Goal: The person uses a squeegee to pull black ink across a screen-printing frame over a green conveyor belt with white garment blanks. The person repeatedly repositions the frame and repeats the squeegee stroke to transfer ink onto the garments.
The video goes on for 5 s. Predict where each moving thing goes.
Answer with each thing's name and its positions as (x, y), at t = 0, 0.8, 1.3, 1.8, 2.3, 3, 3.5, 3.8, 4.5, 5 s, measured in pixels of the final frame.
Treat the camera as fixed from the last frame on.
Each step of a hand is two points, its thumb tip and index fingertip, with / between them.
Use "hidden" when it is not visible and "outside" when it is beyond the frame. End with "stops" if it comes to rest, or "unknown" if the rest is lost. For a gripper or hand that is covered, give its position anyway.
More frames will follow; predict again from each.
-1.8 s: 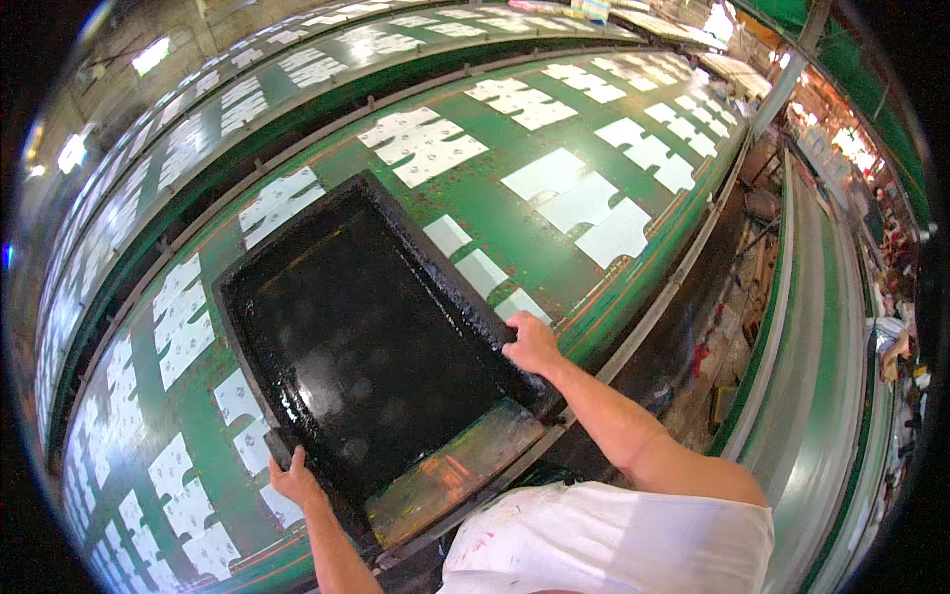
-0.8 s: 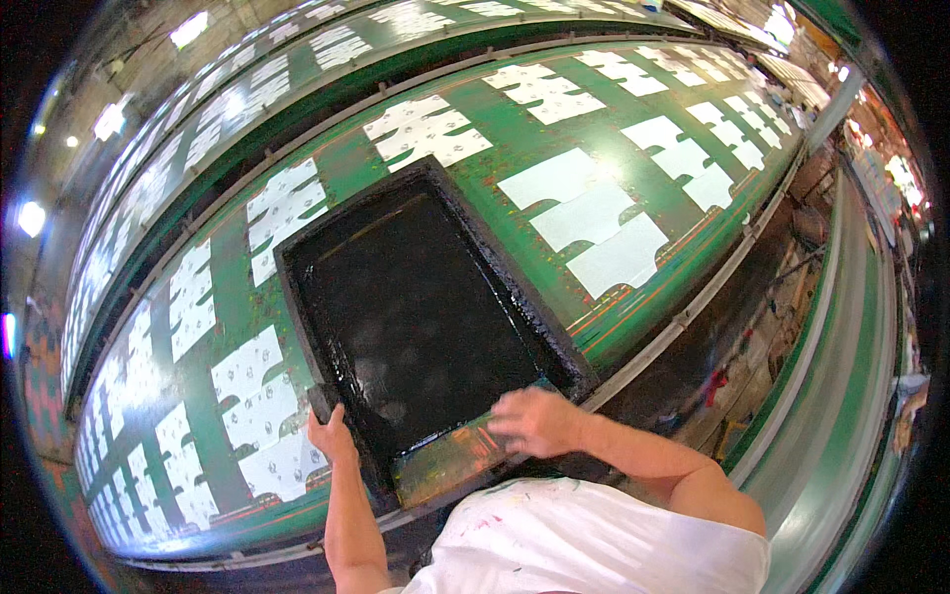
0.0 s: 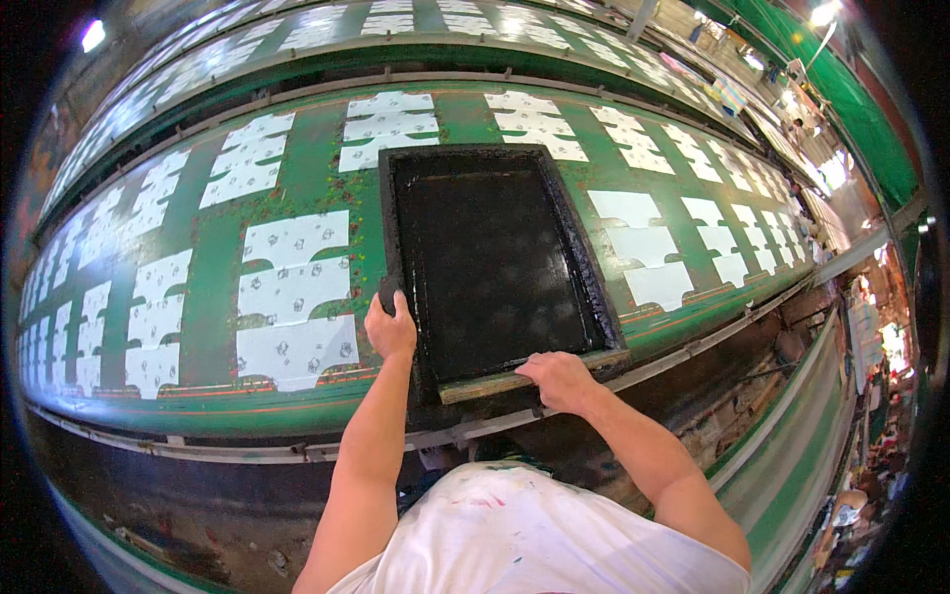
black screen-printing frame: (490, 264) (484, 267) (484, 266) (487, 273) (488, 275) (489, 269) (500, 268) (486, 266) (522, 250) (610, 244)
paint-stained wooden squeegee: (534, 376) (496, 251) (474, 166) (481, 185) (514, 294) (527, 382) (502, 386) (500, 393) (532, 379) (629, 350)
left hand: (399, 294)/(379, 292) (380, 310)/(370, 307) (378, 321)/(368, 317) (374, 318)/(366, 316) (372, 299)/(364, 294) (389, 299)/(366, 291) (370, 303)/(353, 301) (360, 310)/(345, 304) (382, 300)/(366, 295) (524, 276)/(510, 266)
right hand: (540, 384)/(521, 373) (490, 252)/(483, 249) (472, 168)/(463, 166) (483, 187)/(472, 185) (516, 298)/(498, 294) (507, 417)/(505, 381) (594, 342)/(605, 318) (580, 327)/(592, 307) (614, 294)/(619, 283) (676, 289)/(678, 280)

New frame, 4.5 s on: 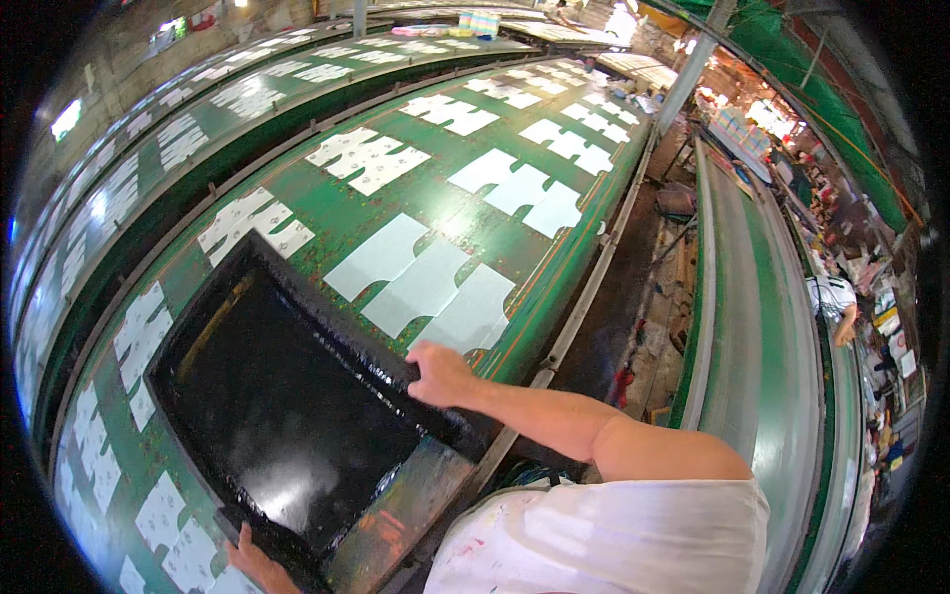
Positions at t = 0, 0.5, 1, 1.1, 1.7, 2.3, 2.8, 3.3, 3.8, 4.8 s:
black screen-printing frame: (297, 408) (379, 322) (418, 286) (422, 288) (416, 306) (425, 300) (418, 296) (418, 304) (417, 309) (424, 299)
paint-stained wooden squeegee: (398, 520) (479, 415) (514, 377) (516, 376) (524, 356) (529, 354) (482, 330) (377, 251) (347, 226) (504, 345)
left hand: (243, 527)/(233, 526) (316, 434)/(299, 432) (357, 405)/(338, 405) (358, 404)/(339, 403) (365, 394)/(347, 402) (354, 384)/(340, 390) (356, 396)/(343, 395) (365, 413)/(352, 413) (365, 419)/(354, 420) (362, 381)/(329, 396)
right hand: (414, 383)/(414, 362) (497, 295)/(494, 280) (523, 275)/(518, 262) (523, 275)/(518, 261) (541, 357)/(523, 353) (532, 357)/(514, 360) (482, 338)/(464, 336) (373, 257)/(368, 258) (345, 227)/(338, 228) (499, 353)/(491, 353)

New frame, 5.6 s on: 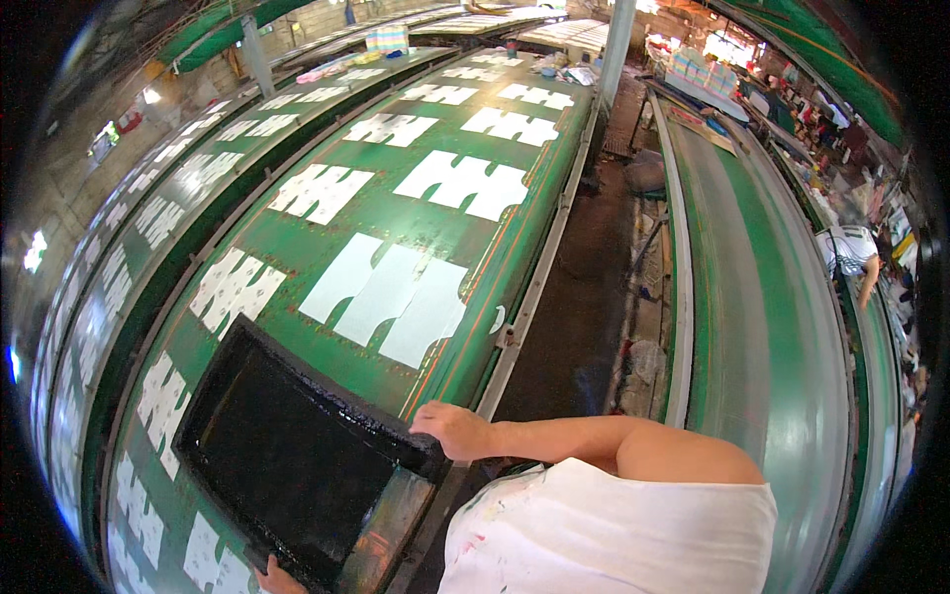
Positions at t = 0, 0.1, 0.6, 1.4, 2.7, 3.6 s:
black screen-printing frame: (297, 460) (296, 458) (295, 457) (309, 390) (392, 290) (382, 310)
paint-stained wooden squeegee: (386, 532) (386, 532) (395, 534) (415, 453) (487, 345) (470, 330)
left hand: (271, 550)/(265, 555) (270, 552)/(264, 562) (280, 560)/(271, 565) (286, 507)/(272, 509) (347, 418)/(326, 428) (334, 394)/(328, 401)
right hand: (437, 438)/(414, 433) (421, 425)/(406, 409) (395, 427)/(391, 403) (409, 327)/(405, 311) (477, 264)/(467, 249) (470, 345)/(466, 342)

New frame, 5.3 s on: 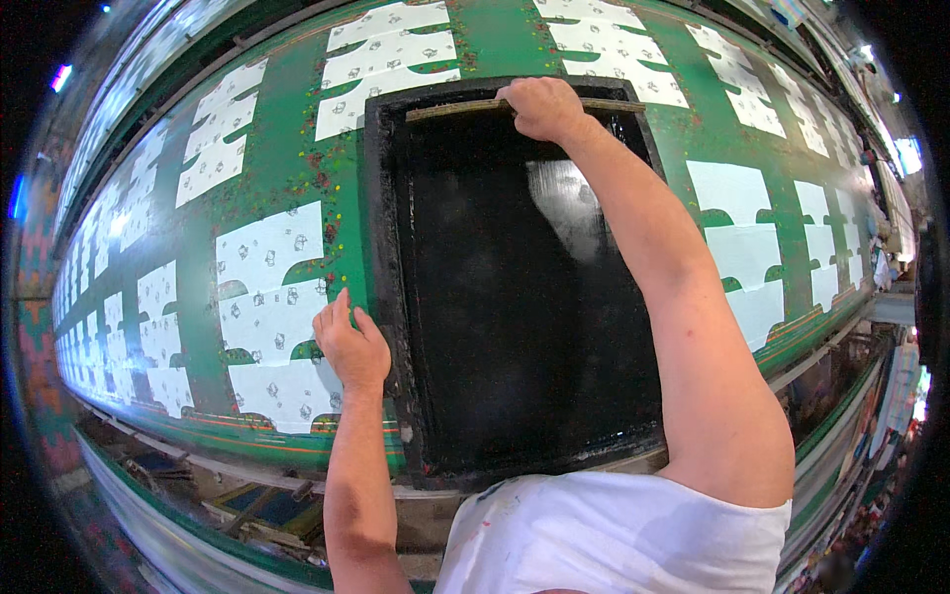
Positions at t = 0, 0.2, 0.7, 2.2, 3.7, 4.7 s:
black screen-printing frame: (522, 282) (522, 282) (522, 282) (522, 282) (567, 287) (758, 271)
paint-stained wooden squeegee: (527, 105) (527, 111) (546, 244) (585, 473) (540, 441) (719, 385)
right hand: (520, 109)/(507, 102) (521, 116)/(511, 110) (537, 253)/(532, 243) (640, 466)/(655, 447) (662, 354)/(672, 335) (772, 309)/(775, 296)

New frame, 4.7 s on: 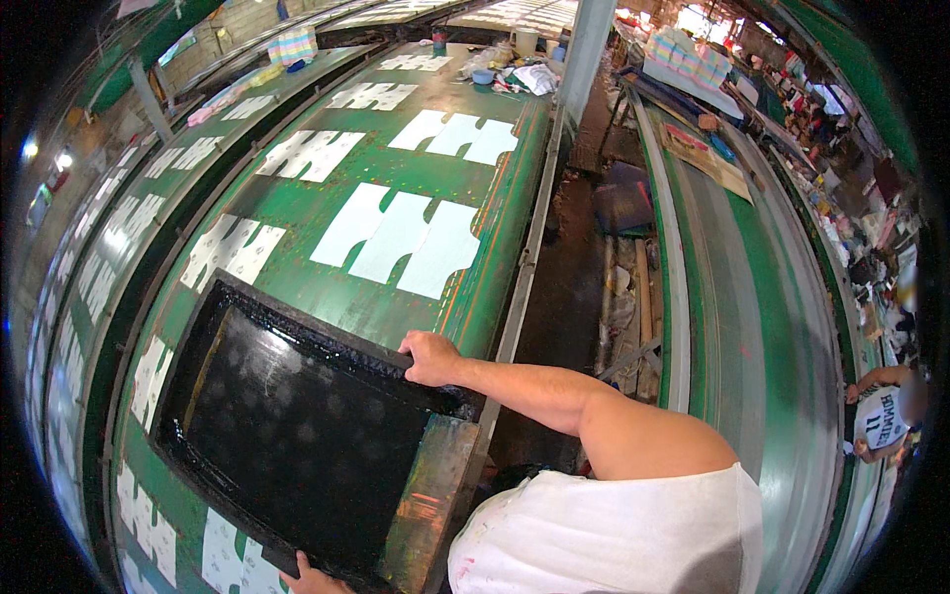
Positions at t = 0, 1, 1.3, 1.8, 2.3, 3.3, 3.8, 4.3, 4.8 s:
black screen-printing frame: (304, 443) (353, 443) (353, 443) (353, 443) (353, 443) (353, 443) (353, 443) (334, 436) (330, 426)
paint-stained wooden squeegee: (430, 502) (431, 481) stops
left hand: (298, 549)/(292, 556) (300, 525)/(287, 529) (293, 514)/(282, 516) (311, 484)/(297, 485) (324, 464)/(309, 465) (316, 463)/(302, 466) (286, 501)/(276, 507) (298, 526)/(287, 532) (299, 529)/(292, 538)
right hand: (410, 372)/(404, 354) (601, 352)/(603, 326) (695, 418)/(710, 399) (691, 474)/(707, 458) (694, 473)/(705, 458) (694, 470)/(706, 454) (663, 409)/(668, 393) (449, 480)/(433, 475) (452, 479)/(436, 478)

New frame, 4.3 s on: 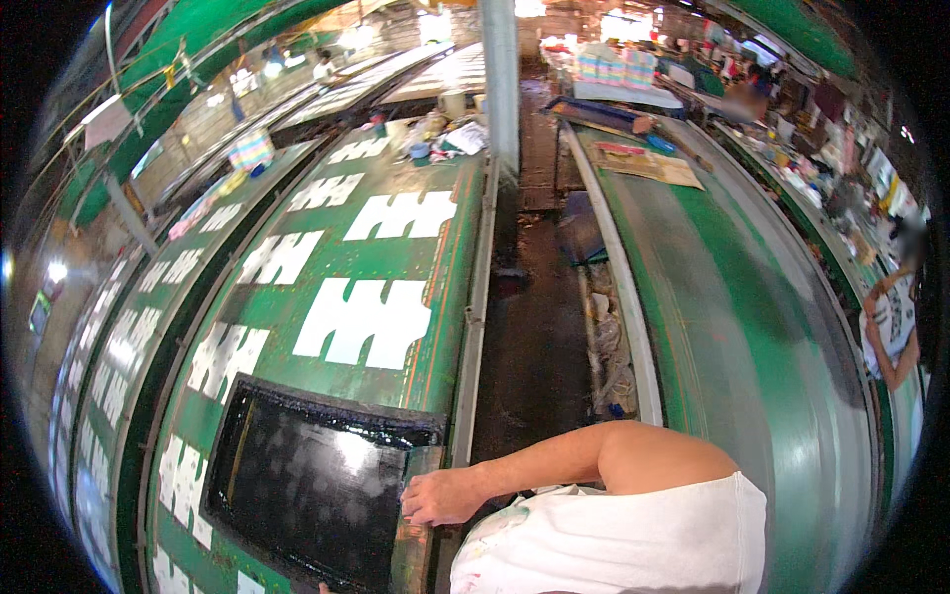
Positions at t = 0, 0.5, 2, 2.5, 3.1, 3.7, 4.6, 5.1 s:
black screen-printing frame: (319, 490) (315, 483) (285, 520) (275, 501) (281, 499) (297, 516) (320, 485) (306, 456)
paint-stained wooden squeegee: (416, 520) (420, 523) (325, 495) (243, 452) (252, 456) (379, 507) (422, 537) (422, 537)
left hand: (319, 583)/(311, 590) (320, 586)/outside outside outside outside (317, 581)/(320, 588) (319, 589)/outside outside
right hand: (436, 523)/(420, 520) (443, 523)/(429, 523) (327, 499)/(316, 503) (245, 453)/(241, 458) (254, 458)/(252, 461) (376, 511)/(367, 515) (424, 482)/(400, 474) (401, 433)/(387, 410)

